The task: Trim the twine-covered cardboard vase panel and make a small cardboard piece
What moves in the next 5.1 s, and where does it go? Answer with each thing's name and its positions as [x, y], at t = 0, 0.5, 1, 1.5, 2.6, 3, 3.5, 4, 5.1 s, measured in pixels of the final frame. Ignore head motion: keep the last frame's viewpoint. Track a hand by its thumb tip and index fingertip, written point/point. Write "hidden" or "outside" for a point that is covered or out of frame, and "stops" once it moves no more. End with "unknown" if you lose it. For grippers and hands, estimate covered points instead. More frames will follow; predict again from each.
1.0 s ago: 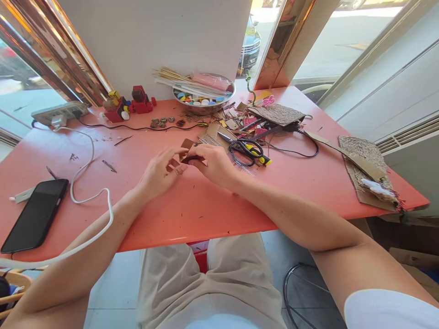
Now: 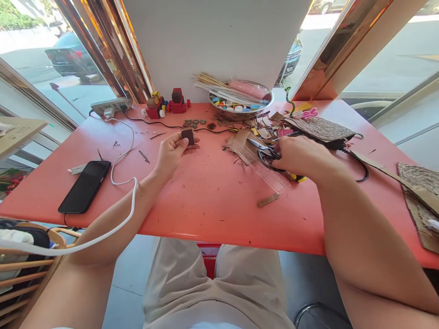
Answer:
small folded cardboard piece: [187, 137] [186, 133] [186, 131] [186, 131] [186, 130] [184, 130] [180, 128] [181, 126] [184, 129]
black-handled scissors: [265, 152] [230, 148] [216, 159] [215, 159] [215, 160] [215, 160] [210, 160] [210, 162] [215, 165]
right hand: [272, 161]/[273, 157] [232, 157]/[227, 147] [219, 167]/[210, 156] [217, 167]/[210, 156] [218, 168]/[209, 158] [210, 166]/[202, 162] [210, 164]/[210, 171] [208, 167]/[208, 170] [207, 170]/[208, 170]

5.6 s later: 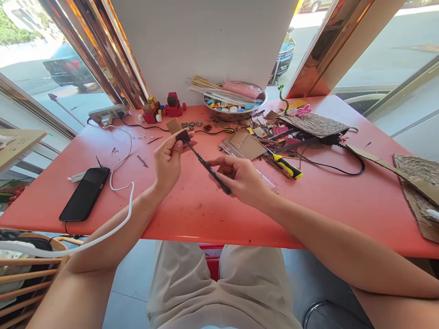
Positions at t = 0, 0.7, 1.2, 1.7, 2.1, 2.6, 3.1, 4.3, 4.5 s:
small folded cardboard piece: [179, 132] [170, 134] [203, 165] [216, 150] [210, 152] [187, 138] stops
black-handled scissors: [209, 168] [223, 148] [238, 144] [245, 143] [233, 148] [212, 169] stops
left hand: [185, 138]/[192, 133] [174, 130]/[171, 133] [206, 154]/[197, 154] [198, 143]/[195, 147] [215, 156]/[216, 158] [191, 142]/[192, 140] [195, 142]/[196, 144] stops
right hand: [203, 175]/[204, 171] [214, 169]/[222, 155] [211, 170]/[228, 160] [214, 156]/[235, 155] [211, 159]/[225, 160] [212, 173]/[214, 182] [210, 171]/[215, 183] [209, 171]/[215, 183] [206, 171]/[212, 185]

